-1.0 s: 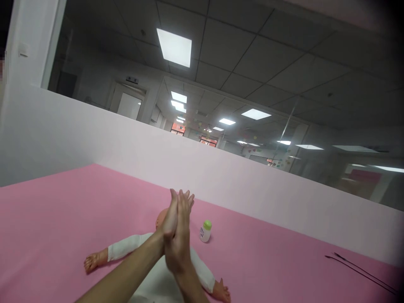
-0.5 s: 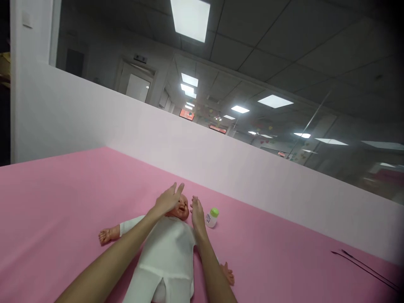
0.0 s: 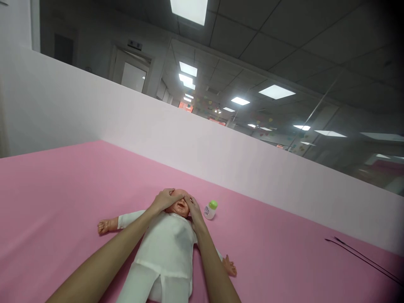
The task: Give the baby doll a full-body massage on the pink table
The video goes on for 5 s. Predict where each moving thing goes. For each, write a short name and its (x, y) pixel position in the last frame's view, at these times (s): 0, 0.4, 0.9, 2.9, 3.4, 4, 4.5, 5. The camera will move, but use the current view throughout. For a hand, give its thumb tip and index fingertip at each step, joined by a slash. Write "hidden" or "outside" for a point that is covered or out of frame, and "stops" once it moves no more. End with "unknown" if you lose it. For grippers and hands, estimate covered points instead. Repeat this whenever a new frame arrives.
left hand: (183, 193)/(177, 192) (180, 191)/(178, 198) (179, 189)/(171, 199) (178, 214)/(184, 204) (175, 209)/(181, 196) (158, 224)/(156, 215) (120, 230)/(111, 226) (153, 215)/(151, 206)
right hand: (186, 194)/(183, 194) (189, 193)/(182, 195) (189, 193)/(182, 197) (188, 222)/(186, 195) (188, 219)/(188, 194) (193, 235)/(191, 240) (224, 283)/(234, 282) (219, 244)/(215, 241)

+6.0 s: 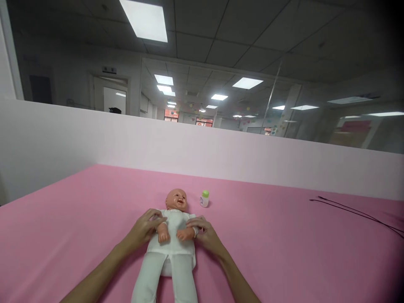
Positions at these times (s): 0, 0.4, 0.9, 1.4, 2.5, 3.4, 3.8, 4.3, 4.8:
left hand: (157, 223)/(168, 219) (147, 209)/(148, 211) (155, 227)/(166, 223) (147, 212)/(147, 211) (155, 227)/(166, 225) (155, 225)/(166, 222) (146, 211)/(148, 213) (150, 214)/(152, 215) (155, 225)/(165, 221)
right hand: (191, 232)/(187, 226) (203, 214)/(204, 212) (191, 236)/(187, 232) (195, 219)/(198, 215) (192, 237)/(186, 231) (191, 234)/(188, 227) (198, 218)/(199, 217) (195, 221)/(197, 220) (194, 235)/(189, 227)

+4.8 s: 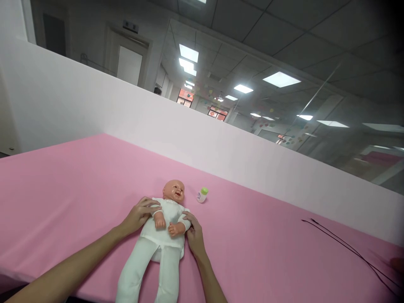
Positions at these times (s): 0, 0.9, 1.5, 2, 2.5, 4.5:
left hand: (152, 211)/(162, 209) (149, 199)/(151, 200) (151, 202)/(155, 198) (153, 208)/(160, 205) unknown
right hand: (187, 228)/(184, 220) (190, 217)/(192, 215) (189, 218)/(190, 215) (187, 225)/(186, 217) (213, 213)/(214, 216) (182, 212)/(191, 192)

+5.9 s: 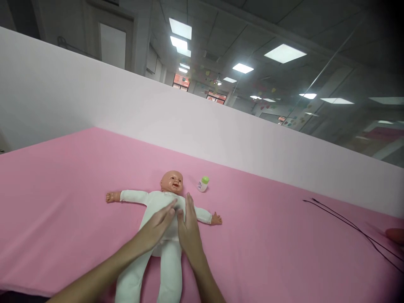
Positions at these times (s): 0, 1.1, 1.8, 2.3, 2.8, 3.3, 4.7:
right hand: (177, 211)/(184, 196) (172, 213)/(177, 202) (190, 216)/(198, 208) (183, 218)/(188, 208) unknown

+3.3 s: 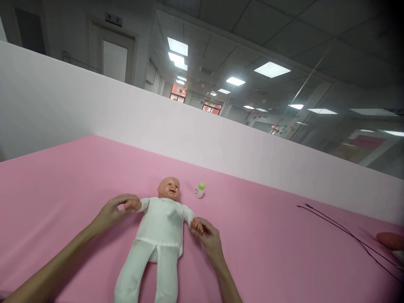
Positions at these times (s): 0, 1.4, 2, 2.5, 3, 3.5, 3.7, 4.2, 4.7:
left hand: (134, 207)/(136, 205) (145, 209)/(145, 211) (151, 197)/(155, 196) (149, 196)/(150, 199) (146, 204)/(148, 203) (149, 193)/(151, 194) (150, 192)/(149, 197) unknown
right hand: (193, 229)/(192, 224) (188, 224)/(187, 223) (188, 209)/(186, 209) (188, 212)/(187, 213) (187, 214)/(186, 211) (188, 207)/(187, 215) (187, 207)/(187, 215) (184, 217)/(185, 213) (185, 213)/(184, 213)

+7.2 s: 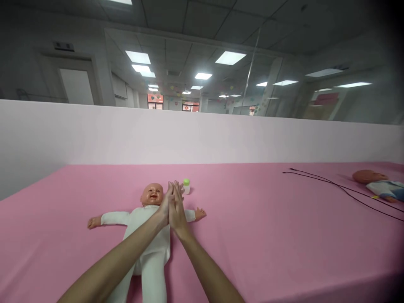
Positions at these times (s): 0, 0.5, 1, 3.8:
left hand: (172, 182)/(183, 182) (144, 208)/(164, 201) (153, 222)/(151, 208) outside/(101, 289)
right hand: (175, 190)/(174, 179) (153, 210)/(157, 193) (152, 223)/(156, 208) (177, 201)/(179, 209)

